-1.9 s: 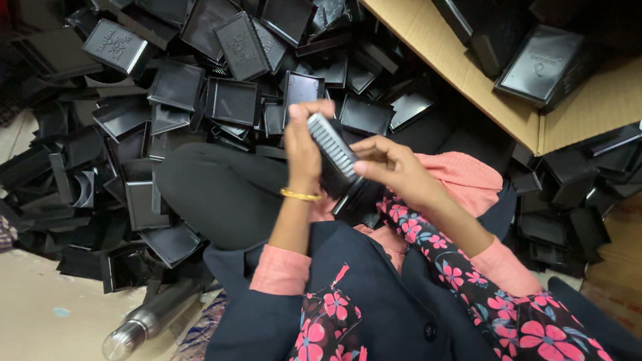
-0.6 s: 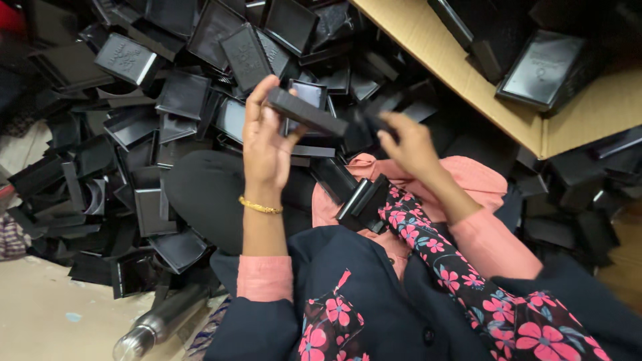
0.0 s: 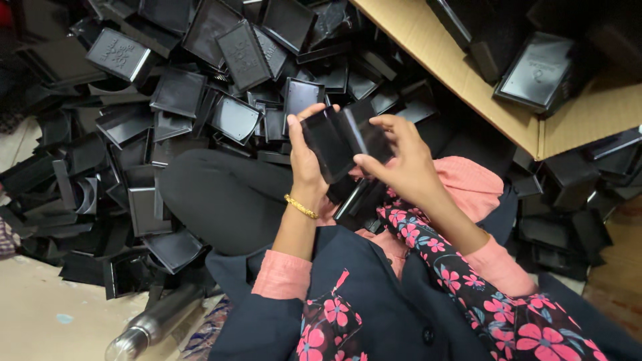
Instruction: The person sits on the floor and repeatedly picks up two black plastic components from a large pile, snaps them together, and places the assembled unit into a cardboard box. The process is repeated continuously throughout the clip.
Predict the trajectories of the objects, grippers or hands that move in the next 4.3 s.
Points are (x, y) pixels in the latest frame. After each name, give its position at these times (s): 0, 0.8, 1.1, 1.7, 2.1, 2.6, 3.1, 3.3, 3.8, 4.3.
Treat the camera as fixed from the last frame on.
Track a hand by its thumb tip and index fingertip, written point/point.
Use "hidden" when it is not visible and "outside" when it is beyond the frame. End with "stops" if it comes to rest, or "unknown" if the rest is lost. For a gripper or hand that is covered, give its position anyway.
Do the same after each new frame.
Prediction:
black ribbed plastic cover: (327, 143) (326, 155) (320, 153) (574, 83) stops
black plastic tray: (365, 132) (331, 147) (326, 144) hidden hidden hidden hidden hidden hidden hidden
black ribbed plastic cover: (244, 55) (244, 55) (244, 55) (243, 57) (277, 126) (301, 136) (310, 155) (304, 152) hidden hidden
black plastic tray: (303, 98) (303, 98) (303, 98) (305, 114) (343, 76) (322, 120) (317, 148) (309, 144) hidden hidden
black ribbed plastic cover: hidden hidden hidden hidden hidden (262, 83) (262, 83) (262, 83) (267, 83) (266, 116)
black plastic tray: hidden hidden hidden hidden hidden (328, 76) (328, 76) (328, 76) (328, 76) (350, 80)
left hand: (290, 117)/(322, 107) (277, 118)/(303, 133) (263, 118)/(295, 135) (260, 75)/(234, 41) (246, 108)/(266, 94) (267, 111)/(303, 96) (263, 113)/(300, 130) (247, 124)/(282, 140) (299, 87)/(287, 93) (251, 106)/(260, 80)
right hand: (357, 164)/(373, 121) (344, 178)/(350, 152) (347, 177)/(358, 159) (301, 101)/(322, 70) (359, 99)/(374, 89) (327, 164)/(343, 117) (335, 171)/(327, 149) (331, 178)/(341, 156) (447, 59)/(438, 45) (371, 107)/(375, 83)

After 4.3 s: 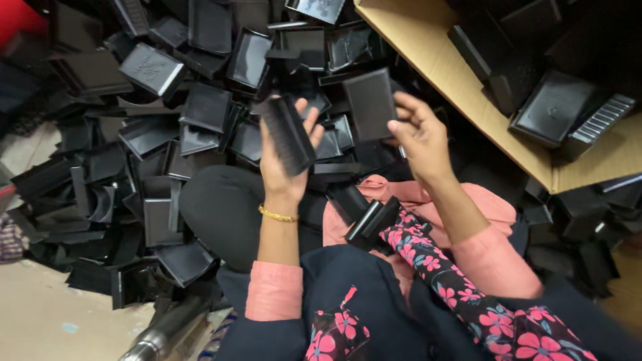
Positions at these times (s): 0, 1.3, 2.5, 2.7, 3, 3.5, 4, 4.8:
black ribbed plastic cover: (287, 135) (320, 178) hidden hidden hidden hidden hidden hidden
black plastic tray: (370, 104) (326, 171) hidden hidden hidden hidden hidden hidden
black ribbed plastic cover: (284, 62) (284, 62) (314, 160) (320, 161) (333, 168) (328, 177) hidden hidden
black plastic tray: hidden (378, 110) (378, 115) (377, 119) (347, 158) (331, 167) hidden hidden
left hand: (273, 125)/(282, 100) (263, 144)/(293, 158) (262, 131)/(301, 107) (278, 128)/(312, 110) (305, 135)/(330, 120) (277, 141)/(300, 155) (330, 92)/(322, 100) (259, 132)/(273, 104)
right hand: (388, 130)/(393, 107) (344, 202)/(356, 182) (380, 139)/(388, 113) (375, 153)/(386, 116) (344, 185)/(355, 142) (342, 201)/(354, 179) (541, 111)/(501, 91) (374, 134)/(388, 105)

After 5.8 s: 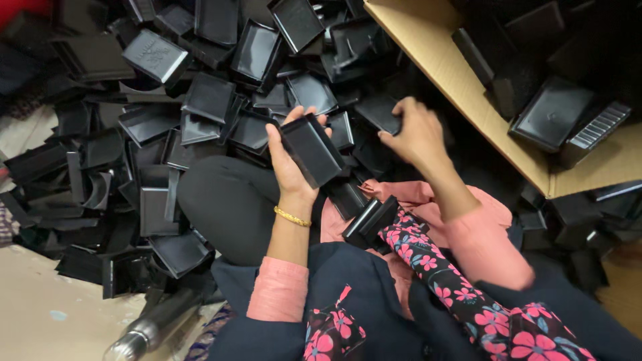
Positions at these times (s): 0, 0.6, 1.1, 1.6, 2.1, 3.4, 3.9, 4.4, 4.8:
black ribbed plastic cover: (312, 149) (317, 154) (326, 175) (454, 78) (485, 61) stops
black plastic tray: (380, 112) (331, 145) (331, 166) hidden hidden hidden hidden hidden hidden
black ribbed plastic cover: hidden hidden hidden hidden hidden (332, 164) (337, 173) (351, 184) (362, 166)
black plastic tray: hidden hidden hidden hidden hidden (362, 161) (353, 165) (357, 177) (366, 158)
left hand: (269, 127)/(301, 111) (282, 132)/(311, 116) (275, 140)/(307, 152) (292, 74)/(300, 81) (328, 121)/(314, 127) (326, 142)/(325, 122) (304, 135)/(336, 128) (313, 137)/(335, 153) (320, 119)/(333, 132)
right hand: (381, 137)/(396, 111) (332, 186)/(345, 151) (346, 195)/(342, 174) (461, 118)/(459, 107) (367, 139)/(382, 97) (363, 190)/(370, 148) (350, 192)/(357, 149) (359, 190)/(347, 172) (381, 174)/(388, 162)

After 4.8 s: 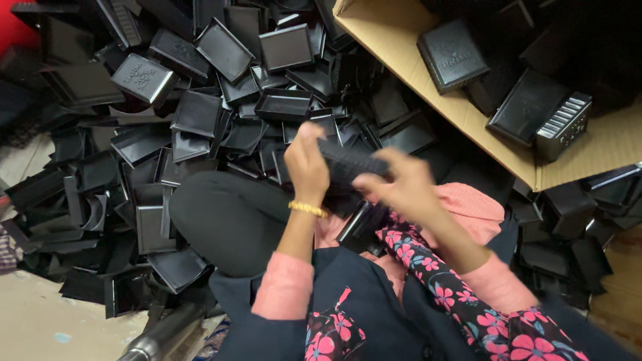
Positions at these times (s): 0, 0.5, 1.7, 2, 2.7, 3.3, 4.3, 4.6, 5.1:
black ribbed plastic cover: (351, 168) hidden (514, 82) stops
black ribbed plastic cover: hidden hidden (340, 161) (333, 175) (335, 189) hidden hidden hidden hidden
black plastic tray: hidden hidden (375, 133) (360, 153) (339, 178) hidden hidden hidden hidden
black ribbed plastic cover: hidden hidden hidden hidden hidden hidden (272, 149) (288, 155) (313, 168)
black plastic tray: hidden hidden hidden hidden hidden hidden (328, 138) (328, 138) (339, 150)
left hand: (307, 125)/(321, 137) (328, 95)/(331, 82) (330, 157)/(329, 123) (304, 142)/(326, 138) (293, 149)/(306, 163) (328, 156)/(324, 149) (228, 132)/(259, 113) (244, 129)/(272, 120) (283, 131)/(311, 121)
right hand: (371, 175)/(378, 162) (408, 143)/(410, 119) (388, 156)/(393, 124) (350, 191)/(363, 144) (348, 213)/(357, 190) (372, 146)/(374, 127) (484, 225)/(486, 205) (337, 167)/(350, 130) (342, 179)/(350, 160)

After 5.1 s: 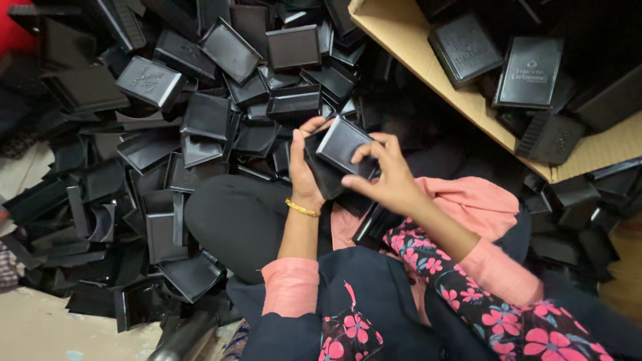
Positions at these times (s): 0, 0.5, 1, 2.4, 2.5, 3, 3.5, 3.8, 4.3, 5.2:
black ribbed plastic cover: (323, 166) (326, 163) (342, 169) hidden hidden hidden hidden hidden hidden hidden
black plastic tray: (348, 147) (341, 153) (351, 164) hidden hidden hidden hidden hidden hidden hidden
black ribbed plastic cover: hidden hidden hidden (297, 103) (301, 110) (368, 176) (356, 165) (359, 146) (347, 166) (464, 52)
black plastic tray: hidden hidden hidden (396, 144) (407, 128) (385, 173) (384, 146) (393, 151) (365, 159) hidden
left hand: (291, 130)/(320, 120) (293, 133)/(324, 121) (311, 135)/(334, 138) (290, 123)/(288, 96) (294, 139)/(291, 113) (337, 139)/(363, 131) (329, 145)/(332, 134) (330, 140)/(331, 124) (324, 138)/(349, 118) (307, 123)/(315, 117)
right hand: (353, 176)/(360, 157) (335, 184)/(350, 138) (348, 179)/(340, 157) (397, 157)/(386, 127) (398, 143)/(399, 112) (375, 142)/(378, 138) (369, 203)/(385, 135) (386, 183)/(406, 130) (362, 192)/(376, 147) (467, 111)/(458, 106)

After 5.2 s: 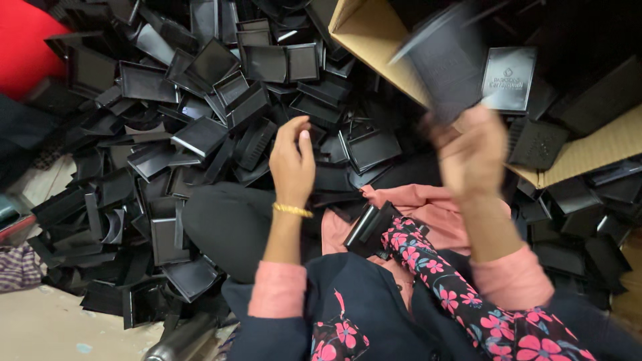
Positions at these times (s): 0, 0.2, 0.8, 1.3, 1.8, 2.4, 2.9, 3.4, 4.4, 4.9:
black ribbed plastic cover: hidden hidden (311, 168) (338, 176) (342, 192) hidden hidden hidden hidden hidden
black plastic tray: (373, 149) (373, 149) (369, 131) (351, 169) (347, 183) hidden hidden hidden hidden hidden
black ribbed plastic cover: hidden hidden hidden hidden hidden hidden (314, 183) (326, 190) (344, 198) hidden
black plastic tray: hidden hidden hidden hidden hidden hidden (384, 170) (342, 181) (347, 177) hidden
left hand: (302, 135)/(310, 129) (321, 130)/(327, 111) (272, 145)/(302, 125) (314, 149)/(338, 139) (303, 151)/(313, 163) (285, 148)/(272, 135) (281, 155)/(310, 140) (300, 152)/(318, 133) (313, 151)/(304, 172) (278, 126)/(266, 125)
right hand: (452, 122)/(445, 117) (406, 137)/(401, 114) (384, 157)/(394, 145) (350, 209)/(355, 165) (354, 205)/(365, 186) (334, 167)/(345, 139) (398, 166)/(399, 154) (345, 214)/(353, 183) (359, 218)/(364, 190) (508, 101)/(485, 94)

